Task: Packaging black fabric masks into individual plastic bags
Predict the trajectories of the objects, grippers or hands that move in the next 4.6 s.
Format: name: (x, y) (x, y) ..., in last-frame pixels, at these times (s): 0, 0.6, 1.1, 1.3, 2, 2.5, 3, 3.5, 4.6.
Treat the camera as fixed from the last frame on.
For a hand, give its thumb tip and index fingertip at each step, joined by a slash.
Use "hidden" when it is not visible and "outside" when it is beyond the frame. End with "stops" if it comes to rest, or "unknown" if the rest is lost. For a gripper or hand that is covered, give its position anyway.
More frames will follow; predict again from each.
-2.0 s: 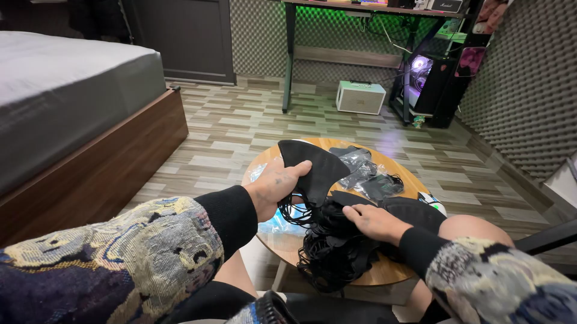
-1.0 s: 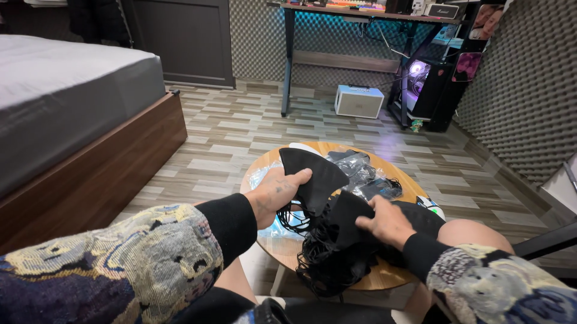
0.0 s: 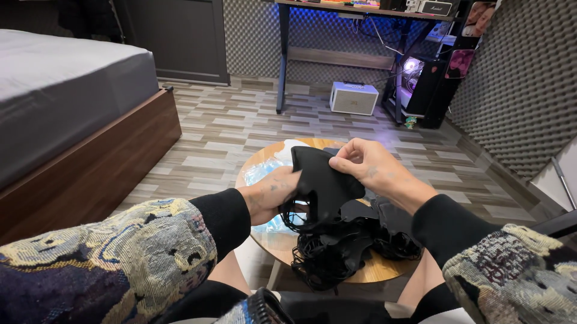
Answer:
stack of black fabric masks: (311, 183) (325, 178) (324, 175) (322, 174) (302, 170) (304, 172) (302, 170) (306, 175) (327, 177)
black fabric mask: hidden hidden hidden hidden (335, 212) (345, 217) (347, 209) (323, 178) hidden
left hand: (320, 167)/(323, 183) (317, 142)/(321, 160) (317, 133)/(330, 161) (317, 164)/(312, 174) (297, 159)/(293, 167) (297, 162)/(293, 171) (299, 163)/(293, 172) (298, 129)/(326, 173) (304, 134)/(312, 140)
right hand: (331, 165)/(336, 163) (346, 151)/(339, 168) (342, 154)/(339, 171) (351, 143)/(338, 168) (341, 207)/(351, 211) (356, 208)/(359, 203) (347, 181)/(345, 185) (328, 163)/(334, 160) (330, 152)/(324, 168)

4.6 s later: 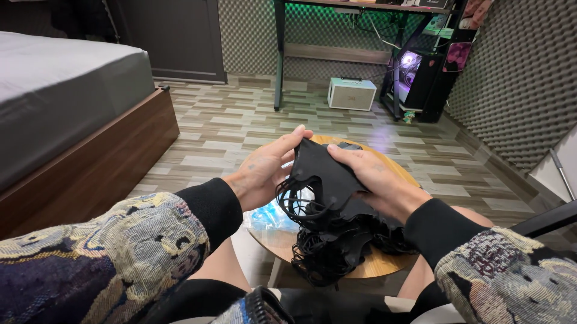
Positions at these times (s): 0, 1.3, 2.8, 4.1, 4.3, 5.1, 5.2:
stack of black fabric masks: (325, 174) (300, 169) (301, 170) (322, 170) (324, 167) stops
black fabric mask: hidden (338, 210) (357, 213) hidden hidden hidden hidden
left hand: (300, 130)/(308, 136) (296, 153)/(293, 165) (298, 154)/(294, 167) (303, 124)/(313, 135) (299, 123)/(306, 125) (311, 143)/(310, 139) (311, 144)/(310, 140)
right hand: (327, 148)/(322, 165) (346, 206)/(352, 202) (361, 186)/(359, 189) (338, 151)/(334, 160) (336, 151)/(332, 163) (360, 124)/(337, 139) (361, 125)/(338, 138)

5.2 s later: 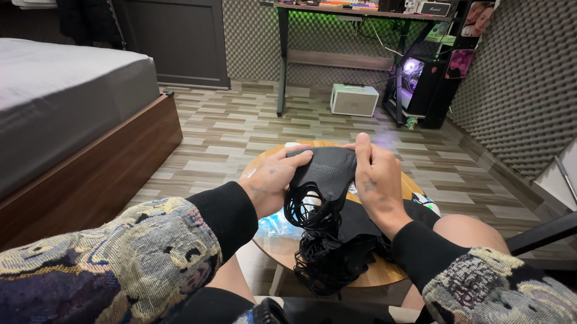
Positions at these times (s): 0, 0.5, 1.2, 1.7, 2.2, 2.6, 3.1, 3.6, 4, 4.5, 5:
stack of black fabric masks: (325, 174) (321, 173) (307, 168) (302, 169) (301, 172) (301, 171) (310, 185) (319, 184) (327, 174) (330, 171) (320, 170)
black fabric mask: hidden hidden (340, 223) (340, 223) (345, 228) (351, 213) (325, 184) (327, 182) hidden hidden hidden
left hand: (314, 152)/(313, 148) (321, 147)/(313, 154) (307, 161)/(303, 170) (301, 160)/(296, 167) (302, 163)/(297, 172) (309, 169)/(301, 175) (326, 173)/(322, 185) (333, 158)/(328, 182) (326, 150)/(326, 166) (309, 135)/(314, 133) (315, 168)/(312, 174)
right hand: (364, 134)/(341, 147) (343, 153)/(335, 166) (342, 207)/(348, 205) (345, 216)/(348, 212) (349, 211)/(353, 208) (345, 183)/(344, 188) (323, 161)/(332, 161) (325, 156)/(332, 151) (341, 152)/(338, 161) (339, 150)/(332, 162) (365, 160)/(352, 170)

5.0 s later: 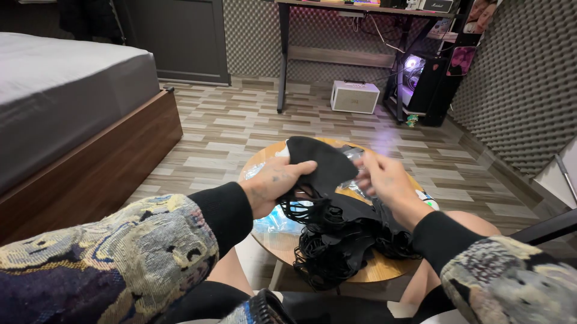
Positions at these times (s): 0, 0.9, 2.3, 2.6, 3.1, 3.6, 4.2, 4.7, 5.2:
stack of black fabric masks: (323, 165) (313, 166) (312, 166) (313, 166) (312, 166) (310, 165) (323, 183) (330, 180) (334, 170)
black fabric mask: hidden (343, 212) (353, 216) (354, 215) (366, 209) (353, 218) (336, 177) (340, 176) hidden
left hand: (317, 163)/(315, 169) (306, 164)/(305, 174) (305, 164)/(301, 173) (304, 165)/(301, 174) (305, 164)/(303, 174) (312, 166)/(305, 174) (331, 174)/(325, 188) (341, 157)/(337, 176) (328, 136)/(322, 158)
right hand: (367, 156)/(354, 166) (353, 218)/(357, 211) (354, 230)/(371, 205) (353, 230)/(374, 207) (380, 196)/(378, 195) (354, 192)/(356, 193) (340, 161)/(346, 160) (339, 154)/(346, 146) (345, 149)/(347, 164)

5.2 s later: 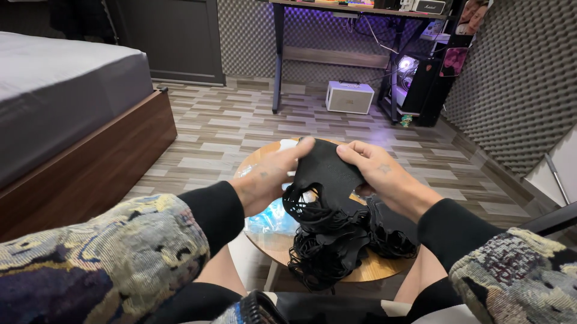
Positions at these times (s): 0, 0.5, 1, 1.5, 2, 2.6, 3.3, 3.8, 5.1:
stack of black fabric masks: (327, 170) (330, 166) (326, 166) (299, 164) (299, 164) (300, 166) (303, 168) (312, 177) (343, 181)
black fabric mask: hidden hidden hidden (335, 209) (335, 209) (344, 213) (351, 214) (325, 174) hidden
left hand: (320, 137)/(316, 158) (303, 123)/(313, 129) (334, 168)/(329, 176) (298, 164)/(294, 173) (296, 163)/(293, 172) (298, 166)/(294, 174) (303, 171)/(300, 179) (325, 175)/(320, 183) (332, 166)/(321, 181)
right hand: (339, 149)/(340, 164) (337, 146)/(330, 159) (342, 146)/(335, 151) (339, 208)/(343, 202) (343, 206)/(347, 207) (346, 224)/(363, 198) (355, 192)/(352, 191) (335, 158)/(342, 158) (346, 173)/(348, 175)

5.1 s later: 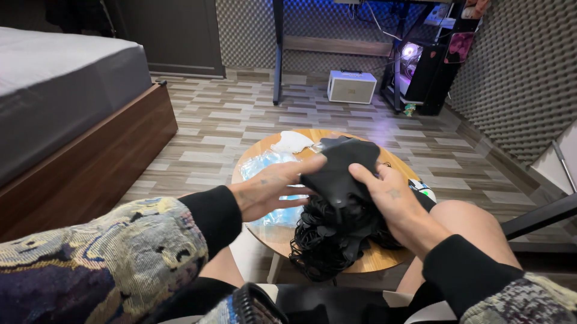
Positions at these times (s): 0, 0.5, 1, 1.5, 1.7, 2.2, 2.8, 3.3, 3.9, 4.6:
stack of black fabric masks: (343, 173) (352, 177) (355, 173) (359, 171) (359, 169) (353, 184) (374, 137) (352, 158) (321, 196) (346, 163)
clear plastic bag with blue print: hidden (273, 187) (273, 187) (277, 170) (286, 146) (307, 158) (307, 175) (311, 182) (316, 196) (340, 160)
left hand: (329, 158)/(320, 173) (252, 202)/(247, 199) (250, 203)/(246, 203) (259, 176)/(257, 171) (271, 152)/(264, 146) (300, 146)/(295, 149) (301, 162)/(299, 156) (320, 169)/(320, 162) (322, 170)/(326, 163) (322, 145)/(321, 145)
right hand: (346, 164)/(348, 166) (363, 173)/(362, 183) (364, 170)/(364, 178) (371, 170)/(368, 177) (371, 167)/(365, 176) (357, 178)/(355, 185) (381, 132)/(383, 124) (351, 153)/(339, 141) (335, 174)/(325, 179) (366, 153)/(364, 162)

